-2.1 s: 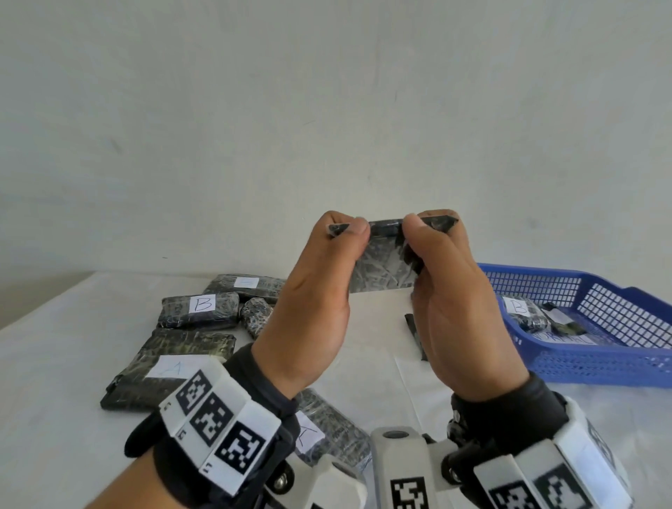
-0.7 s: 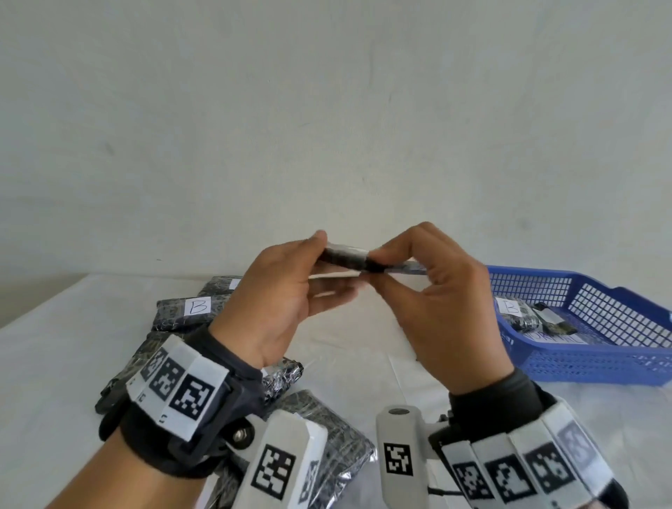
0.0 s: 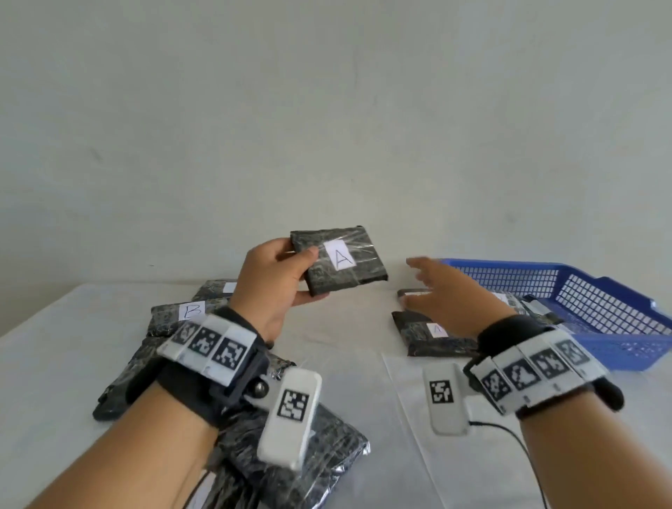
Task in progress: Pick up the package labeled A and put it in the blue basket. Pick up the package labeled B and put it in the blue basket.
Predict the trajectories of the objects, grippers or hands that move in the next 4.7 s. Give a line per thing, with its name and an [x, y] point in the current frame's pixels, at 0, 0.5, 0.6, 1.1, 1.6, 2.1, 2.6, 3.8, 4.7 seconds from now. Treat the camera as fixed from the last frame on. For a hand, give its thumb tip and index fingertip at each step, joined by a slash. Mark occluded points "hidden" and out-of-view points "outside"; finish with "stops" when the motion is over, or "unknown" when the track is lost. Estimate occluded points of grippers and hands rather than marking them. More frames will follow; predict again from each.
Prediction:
flat black wrapped package labeled A: [339, 258] [356, 286] [362, 287] [378, 301] stops
thick black wrapped package labeled B: [276, 367] [276, 367] [276, 367] [276, 367] [246, 379] [270, 335] [424, 243] [416, 248] [415, 250]
left hand: [315, 250]/[320, 249] [343, 275]/[338, 273] [346, 280]/[340, 277] [355, 280]/[349, 285] [268, 315]/[255, 318] [273, 346]/[266, 328] [396, 214]/[403, 219] [390, 214]/[401, 242] [385, 213]/[399, 239]
right hand: [396, 299]/[402, 259] [387, 329]/[413, 318] [395, 336]/[417, 316] [391, 332]/[408, 315] [241, 389]/[288, 381] [295, 335]/[320, 324] [450, 214]/[431, 218] [422, 211]/[423, 241] [413, 215]/[425, 237]

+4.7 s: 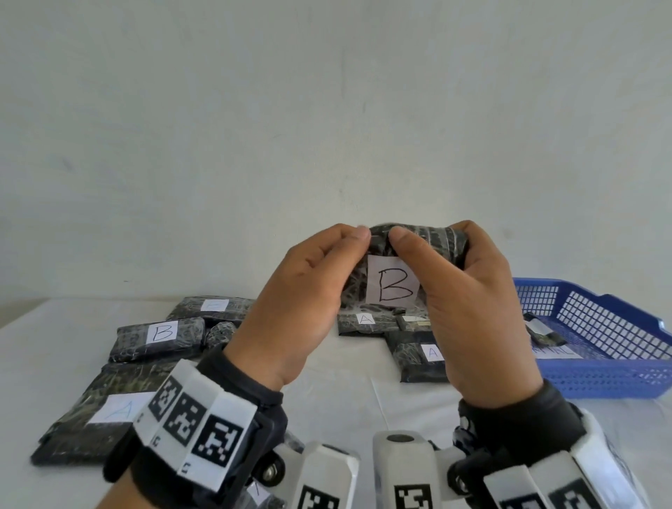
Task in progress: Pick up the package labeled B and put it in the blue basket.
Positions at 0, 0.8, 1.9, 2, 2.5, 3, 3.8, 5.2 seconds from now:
thick black wrapped package labeled B: [401, 269] [395, 267] [396, 260] [392, 258] [390, 253] [392, 250] [383, 243] [397, 237]
left hand: [366, 226]/[384, 255] [358, 233]/[383, 262] [374, 237]/[388, 246] [376, 235]/[387, 241] [352, 236]/[380, 244] [363, 230]/[375, 231] [334, 233]/[364, 226] [362, 243]/[369, 210]
right hand: [398, 228]/[413, 253] [424, 215]/[427, 261] [401, 235]/[412, 232] [394, 239]/[410, 229] [442, 226]/[415, 240] [414, 223]/[440, 213] [436, 225]/[429, 211] [413, 229]/[448, 188]

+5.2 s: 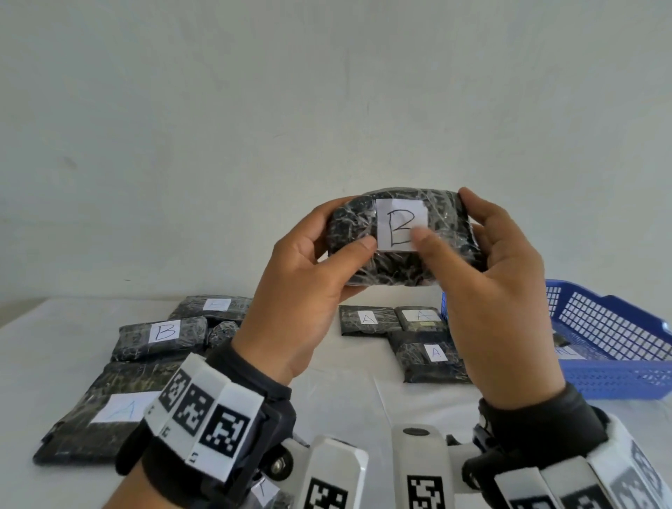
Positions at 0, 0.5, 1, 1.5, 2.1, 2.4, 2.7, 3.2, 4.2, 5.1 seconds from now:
thick black wrapped package labeled B: [402, 236] [392, 249] [399, 242] [394, 236] [398, 246] [400, 242] [406, 250] [401, 246] [400, 248] [390, 266]
left hand: [368, 243]/[376, 209] [359, 241]/[372, 220] [376, 254]/[377, 216] [364, 247]/[369, 209] [358, 226]/[367, 220] [368, 224]/[375, 234] [379, 247]/[383, 245] [377, 251]/[374, 235] [370, 246]/[370, 243] [360, 239]/[370, 250]
right hand: [420, 228]/[455, 188] [437, 242]/[448, 211] [399, 248]/[444, 195] [412, 247]/[444, 194] [449, 235]/[410, 233] [433, 246]/[415, 239] [425, 250]/[416, 250] [403, 251]/[423, 227] [441, 249]/[409, 242] [420, 242]/[406, 242]

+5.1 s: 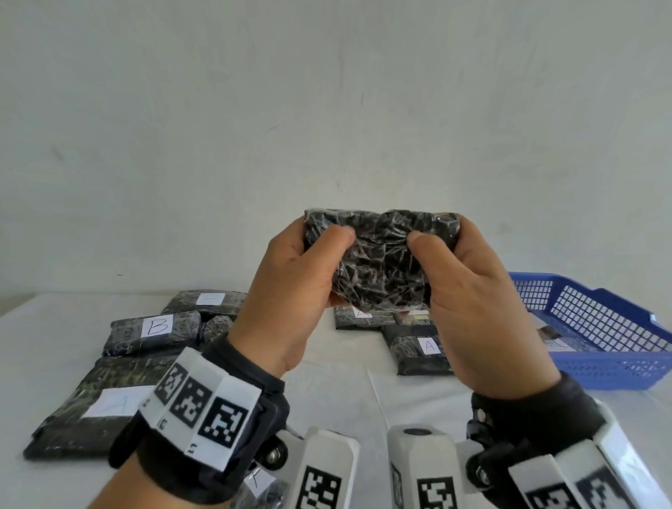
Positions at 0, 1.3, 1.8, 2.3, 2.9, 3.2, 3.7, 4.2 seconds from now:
thick black wrapped package labeled B: [382, 257] [382, 253] [388, 253] [393, 256] [389, 258] [396, 255] [380, 260] [387, 246]
left hand: [352, 231]/[363, 242] [347, 243]/[361, 233] [361, 253]/[359, 222] [367, 257]/[367, 230] [370, 253]/[363, 228] [383, 250]/[371, 227] [362, 261]/[358, 242] [363, 250]/[364, 232]
right hand: [412, 233]/[399, 234] [409, 254]/[403, 224] [401, 262]/[422, 222] [391, 253]/[429, 232] [396, 259]/[424, 232] [396, 253]/[435, 233] [404, 279]/[410, 215] [414, 254]/[418, 221]

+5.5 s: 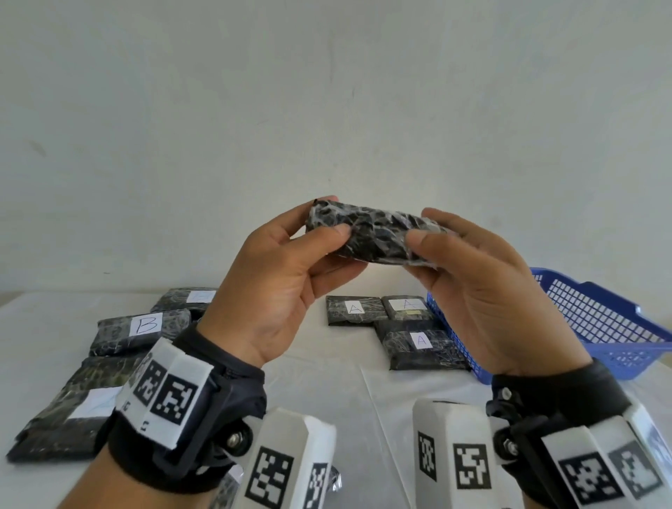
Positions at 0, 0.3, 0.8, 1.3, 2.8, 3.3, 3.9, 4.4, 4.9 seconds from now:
thick black wrapped package labeled B: [378, 233] [377, 233] [360, 238] [382, 253] [358, 239] [377, 265] [377, 262] [372, 265] [375, 254]
left hand: [340, 230]/[345, 200] [329, 228]/[347, 215] [379, 239]/[388, 240] [367, 251]/[389, 254] [348, 252]/[343, 215] [396, 264]/[402, 244] [372, 250]/[388, 259] [376, 257]/[376, 262] [362, 273]/[359, 223]
right hand: [416, 238]/[414, 215] [433, 235]/[418, 219] [405, 237]/[380, 228] [400, 254]/[368, 253] [381, 280]/[360, 265] [389, 239]/[355, 260] [406, 241]/[366, 251] [378, 261]/[358, 277] [404, 260]/[397, 256]

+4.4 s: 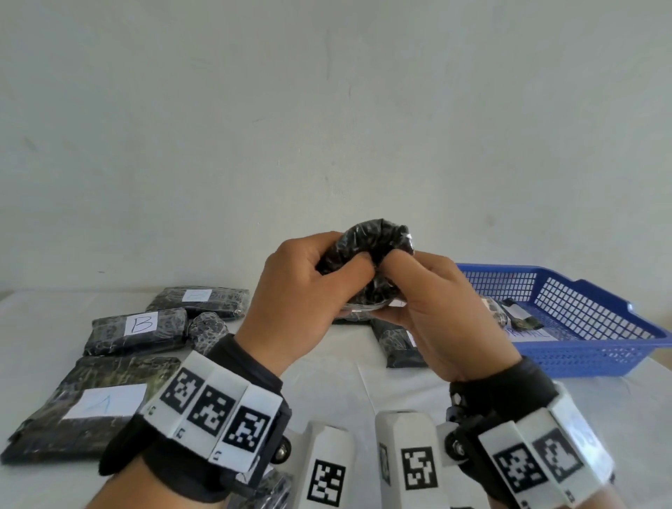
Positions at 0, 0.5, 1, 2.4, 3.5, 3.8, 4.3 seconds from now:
thick black wrapped package labeled B: [370, 263] [373, 253] [384, 252] [574, 303] [550, 319] [555, 315] [555, 315]
left hand: [374, 255]/[373, 260] [359, 271]/[356, 222] [390, 286]/[350, 176] [480, 321]/[479, 308] [484, 319]/[478, 317] [491, 313]/[486, 290] [320, 308]/[304, 281]
right hand: [375, 259]/[355, 276] [400, 258]/[394, 255] [383, 279]/[378, 280] [581, 282]/[596, 288] [554, 313]/[548, 308] [541, 293]/[539, 285] [343, 302]/[352, 290]

